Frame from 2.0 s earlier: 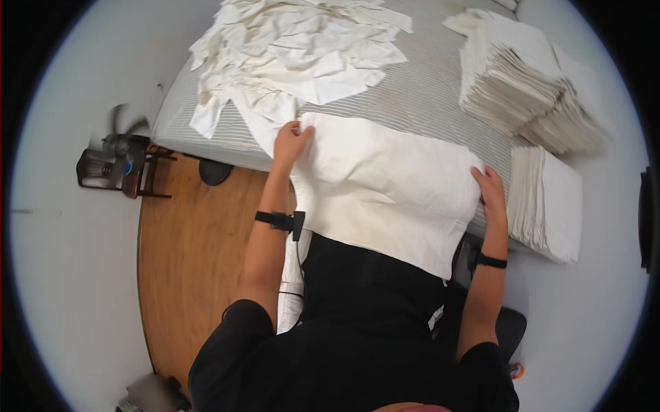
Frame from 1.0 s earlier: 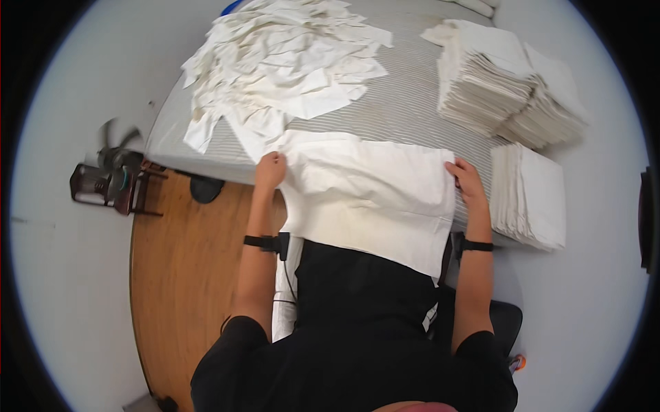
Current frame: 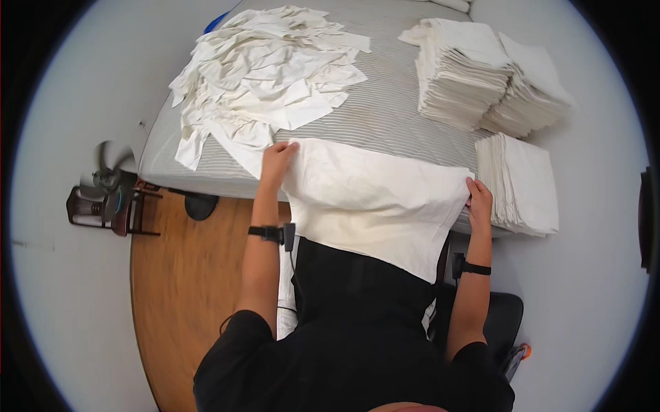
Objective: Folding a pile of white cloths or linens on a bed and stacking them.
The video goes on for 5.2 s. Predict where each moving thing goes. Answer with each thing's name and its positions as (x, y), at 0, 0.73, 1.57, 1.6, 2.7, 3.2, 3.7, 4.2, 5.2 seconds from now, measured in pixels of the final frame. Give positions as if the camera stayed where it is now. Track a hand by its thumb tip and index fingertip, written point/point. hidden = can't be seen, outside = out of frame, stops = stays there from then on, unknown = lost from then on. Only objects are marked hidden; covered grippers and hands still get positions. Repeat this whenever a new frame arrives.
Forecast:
white pillowcase: (371, 205) (385, 182) (350, 117) (347, 109) (372, 161) stops
left hand: (295, 144)/(294, 151) (187, 166)/(190, 156) (183, 59)/(187, 49) (176, 67)/(178, 56) (287, 132)/(284, 129) (291, 135)/(286, 127) (296, 154)/(294, 139) (350, 157)/(349, 140) (359, 180)/(368, 164)
right hand: (467, 180)/(464, 180) (520, 202)/(522, 191) (578, 128)/(572, 114) (580, 135)/(574, 121) (455, 148)/(457, 140) (448, 146)/(457, 139) (438, 165)/(449, 152) (391, 159)/(396, 142) (381, 183)/(380, 165)

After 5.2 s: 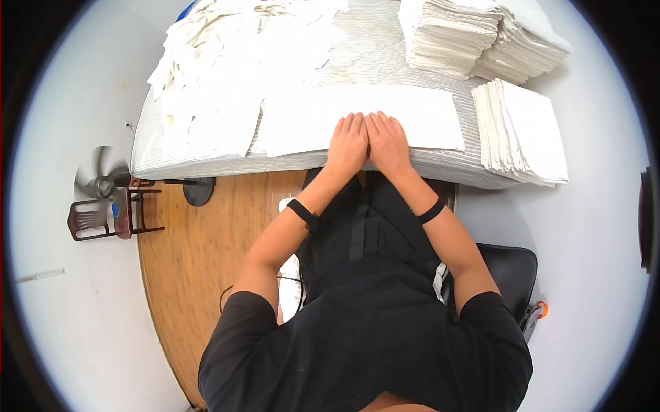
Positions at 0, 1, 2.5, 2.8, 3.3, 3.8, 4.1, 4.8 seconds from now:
white pillowcase: (365, 108) (365, 110) (328, 113) (323, 110) (317, 112) (317, 113) (322, 111) (334, 118)
left hand: (353, 137)/(360, 120) (273, 119)/(270, 115) (273, 122)/(274, 106) (274, 114)/(279, 121) (276, 115)/(272, 122) (278, 118)/(275, 104) (281, 117)/(283, 102) (363, 80)/(343, 88)
right hand: (378, 138)/(373, 119) (449, 105)/(451, 109) (359, 67)/(361, 69) (274, 134)/(286, 134) (348, 160)/(348, 153) (349, 154)/(358, 139) (348, 161)/(357, 141) (340, 167)/(348, 153)

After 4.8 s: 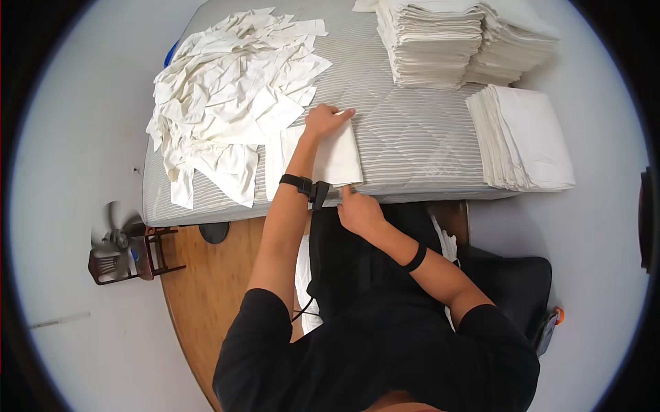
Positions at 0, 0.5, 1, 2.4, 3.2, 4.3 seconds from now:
white pillowcase: (332, 154) (329, 160) (338, 160) (313, 152) (429, 184) (538, 132)
left hand: (355, 111)/(337, 121) (349, 120)/(345, 116) (353, 124)/(353, 118) (273, 160)/(268, 167) (379, 140)/(386, 135) (351, 125)/(359, 124)
right hand: (345, 205)/(351, 189) (351, 203)/(362, 187) (358, 211)/(364, 191) (357, 135)/(366, 139) (459, 162)/(432, 146) (555, 124)/(533, 106)

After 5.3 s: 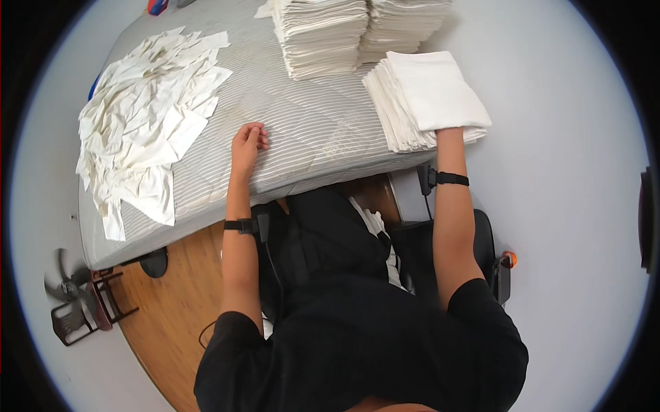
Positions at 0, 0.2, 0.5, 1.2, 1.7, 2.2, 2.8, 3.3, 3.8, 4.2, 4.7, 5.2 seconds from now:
white pillowcase: hidden hidden hidden hidden hidden hidden (174, 134) (193, 147) (245, 168) (245, 179) (257, 204) (281, 208)
left hand: (257, 127)/(265, 126) (257, 127)/(265, 126) (255, 128)/(262, 128) (349, 88)/(348, 87) (450, 94)/(449, 79) (437, 84)/(438, 71) (193, 143)/(186, 143) (273, 165)/(270, 173) (234, 173)/(228, 169) (224, 183)/(203, 176) (227, 222)/(194, 203) (194, 206)/(189, 198)
right hand: (469, 91)/(445, 75) (481, 105)/(458, 87) (483, 135)/(456, 122) (458, 114)/(472, 120) (416, 117)/(456, 105) (415, 118)/(451, 104) (419, 107)/(437, 93) (284, 140)/(284, 141) (275, 178)/(287, 166) (253, 269)/(256, 259) (253, 142)/(249, 123) (353, 254)/(359, 257)

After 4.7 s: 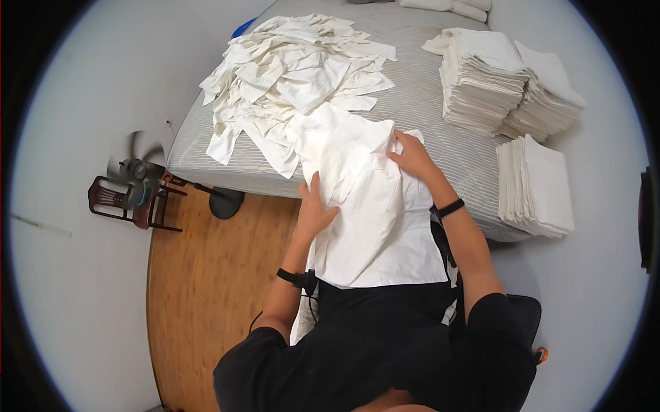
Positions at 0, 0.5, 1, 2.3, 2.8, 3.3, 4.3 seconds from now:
white pillowcase: (369, 204) (384, 221) (378, 209) (363, 157) (361, 159) (361, 160) (368, 152)
left hand: (335, 206)/(314, 173) (311, 176)/(309, 167) (290, 167)/(293, 164) (296, 90)/(295, 85) (318, 157)/(321, 157) (366, 226)/(365, 214) (252, 131)/(255, 123)
right hand: (391, 152)/(394, 134) (434, 284)/(436, 290) (450, 163)/(450, 162) (423, 173)/(436, 179) (434, 219)/(441, 227) (410, 233)/(411, 230) (471, 154)/(458, 152)

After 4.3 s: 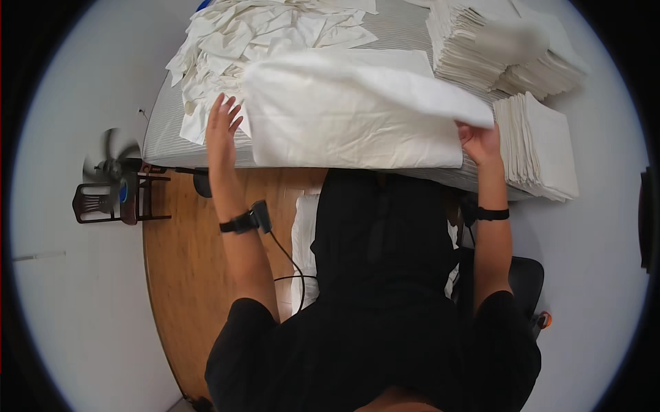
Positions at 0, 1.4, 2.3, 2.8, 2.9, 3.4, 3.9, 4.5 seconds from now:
white pillowcase: (356, 111) (382, 185) (379, 179) (385, 173) (384, 168) (406, 64) (387, 149) (386, 117)
left hand: (224, 105)/(227, 95) (288, 217)/(283, 215) (283, 121)/(282, 123) (291, 113)/(292, 115) (264, 117)/(267, 115) (185, 23)/(191, 14) (269, 191)/(275, 187) (295, 88)/(292, 86)
right hand: (471, 112)/(456, 108) (468, 228)/(474, 232) (488, 147)/(489, 146) (486, 138)/(481, 139) (508, 144)/(504, 141) (583, 96)/(577, 86) (494, 212)/(490, 210) (474, 101)/(475, 94)

